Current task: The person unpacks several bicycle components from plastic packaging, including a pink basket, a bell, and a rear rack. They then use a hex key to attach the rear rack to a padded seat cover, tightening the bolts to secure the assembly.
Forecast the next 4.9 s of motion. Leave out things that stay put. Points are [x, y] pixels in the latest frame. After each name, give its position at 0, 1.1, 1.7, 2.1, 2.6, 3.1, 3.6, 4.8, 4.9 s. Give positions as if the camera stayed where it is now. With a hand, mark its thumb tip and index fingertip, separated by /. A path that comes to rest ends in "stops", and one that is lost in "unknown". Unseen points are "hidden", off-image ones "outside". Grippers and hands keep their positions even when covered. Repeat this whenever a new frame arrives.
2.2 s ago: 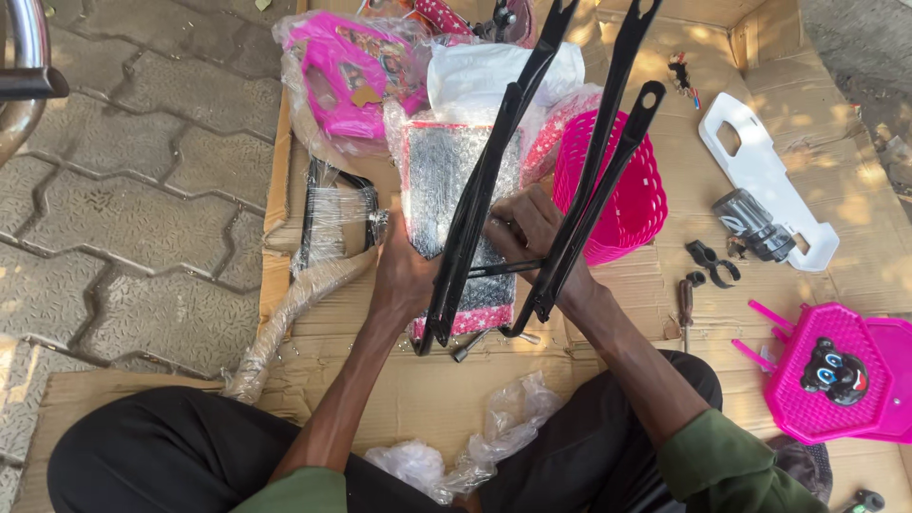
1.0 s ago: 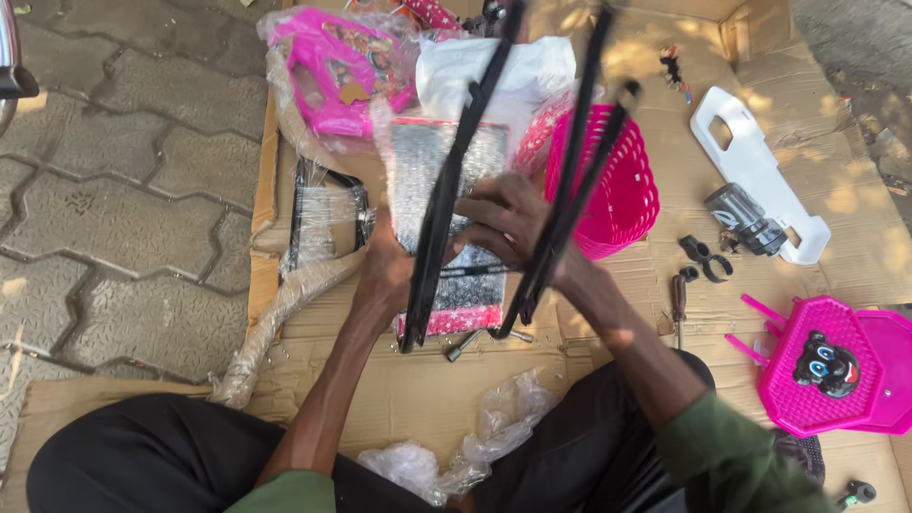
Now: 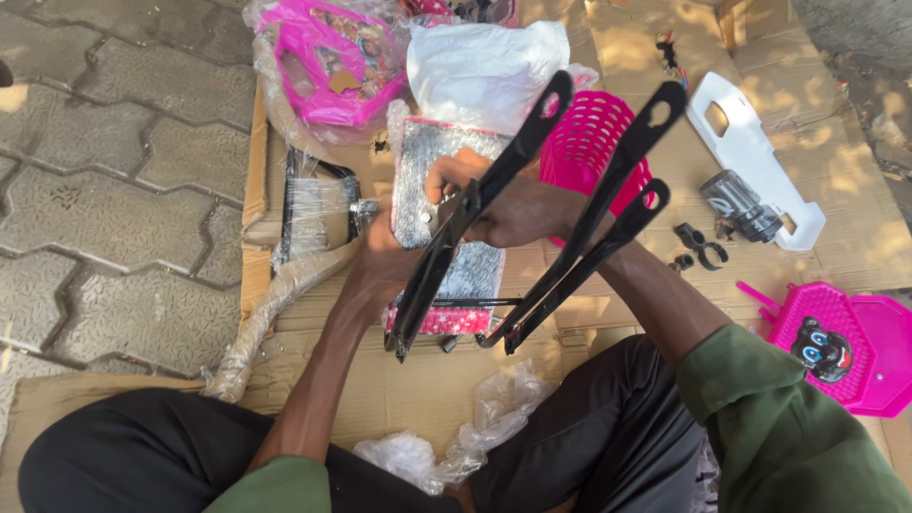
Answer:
black metal rear rack: [484, 274] [481, 250] [478, 245] [469, 220] [464, 198] [465, 202] [462, 210] [443, 194] [426, 191]
bubble-wrapped pink seat pad: [447, 228] [444, 221] [444, 217] [447, 208] [450, 201] [452, 207] [450, 214] [440, 206] [422, 202]
left hand: [454, 248]/[427, 208] [450, 244]/[415, 194] [454, 242]/[412, 192] [427, 224]/[415, 190] [397, 191]/[411, 171] [380, 200]/[404, 169] [368, 176]/[420, 159] [416, 187]/[408, 159] [400, 177]/[382, 153]
right hand: [452, 236]/[448, 213] [432, 224]/[410, 192] [620, 135]/[560, 134] [505, 120]/[527, 81] [504, 79]/[513, 124] [503, 83]/[513, 132] [503, 89]/[507, 126] [526, 92]/[481, 128] [538, 112]/[496, 133]

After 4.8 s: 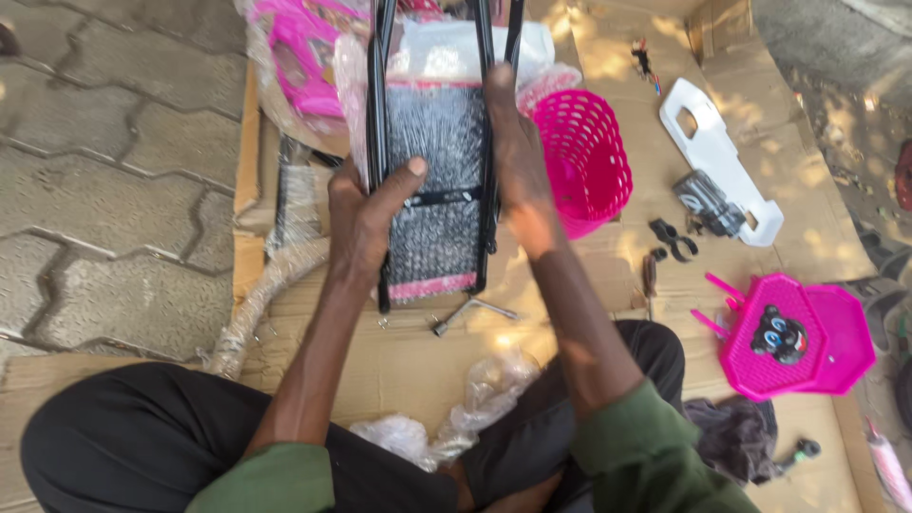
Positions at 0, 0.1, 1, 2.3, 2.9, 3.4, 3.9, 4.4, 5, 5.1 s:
black metal rear rack: [437, 181] [421, 178] [381, 158] [385, 163] stops
bubble-wrapped pink seat pad: [435, 191] [417, 188] [371, 155] [379, 157] [382, 154] [388, 155] stops
small silver nut: hidden [500, 159] [363, 192] hidden [371, 189] [373, 189] hidden hidden [373, 192] [374, 190]
left hand: [414, 171]/[404, 147] [398, 162]/[378, 140] [342, 149]/[340, 141] [355, 148]/[352, 137] [356, 148]/[351, 140] [361, 150]/[355, 136] stops
right hand: [517, 85]/[472, 120] [527, 105]/[486, 125] [370, 199]/[372, 181] [377, 200]/[380, 182] [373, 206]/[387, 186] [377, 204]/[387, 194] [377, 198]/[385, 181] stops

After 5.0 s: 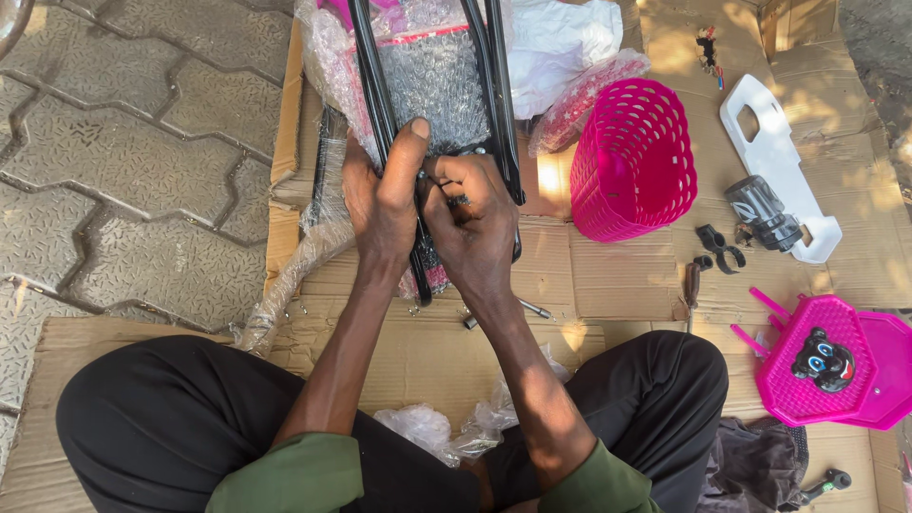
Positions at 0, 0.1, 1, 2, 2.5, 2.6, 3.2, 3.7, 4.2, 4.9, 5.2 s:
black metal rear rack: [445, 147] [446, 146] [446, 146] [417, 136] [438, 144] [458, 159] [461, 153] stops
bubble-wrapped pink seat pad: [445, 140] [446, 140] [446, 140] [419, 155] [438, 159] [454, 173] [457, 172] stops
small silver nut: [422, 175] [423, 173] [426, 173] [391, 158] [411, 165] [426, 177] [432, 176] [438, 175] stops
small silver nut: hidden hidden hidden [577, 376] [554, 303] [549, 286] [510, 163] [499, 169] stops
left hand: [418, 131]/[413, 118] [420, 131]/[411, 115] [418, 132]/[415, 116] [376, 119]/[373, 110] [406, 139]/[395, 103] [428, 145]/[427, 117] [433, 142]/[430, 120] [441, 140]/[434, 120] [441, 141]/[435, 127] stops
right hand: [429, 185]/[434, 165] [429, 186]/[437, 164] [429, 193]/[443, 180] [567, 303]/[584, 310] [558, 351]/[563, 352] [556, 350]/[561, 347] [509, 173]/[516, 153] [500, 179]/[506, 157] [490, 176]/[512, 171] [490, 190]/[511, 187] [499, 182]/[510, 166]

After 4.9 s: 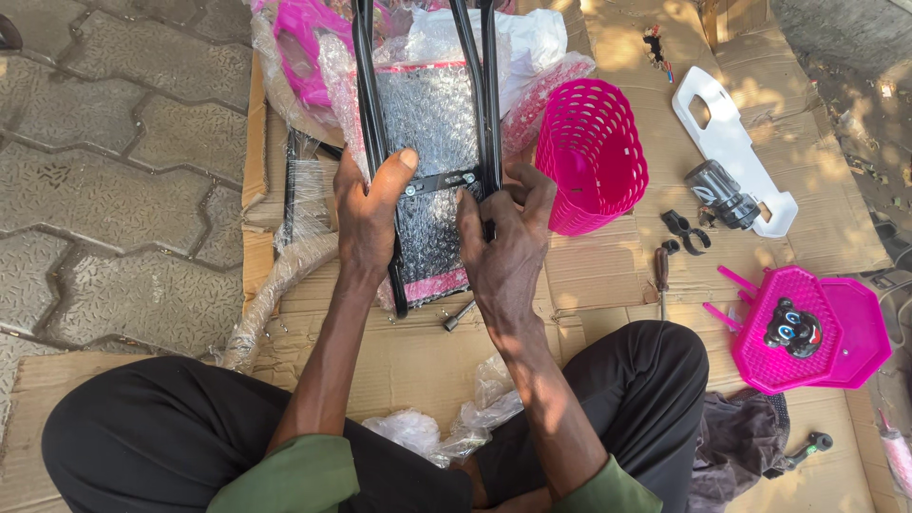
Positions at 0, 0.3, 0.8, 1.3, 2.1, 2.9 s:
small silver nut: [410, 190] [411, 190] [413, 191] [416, 190] [414, 190] [392, 192]
left hand: [409, 158]/[403, 144] [409, 157]/[408, 144] [411, 158]/[407, 139] [413, 158]/[406, 138] [411, 159]/[404, 133] [371, 167]/[381, 144]
right hand: [460, 197]/[480, 193] [468, 189]/[477, 173] [469, 188]/[482, 170] [465, 189]/[488, 188] [465, 200]/[480, 187] [457, 196]/[489, 158]

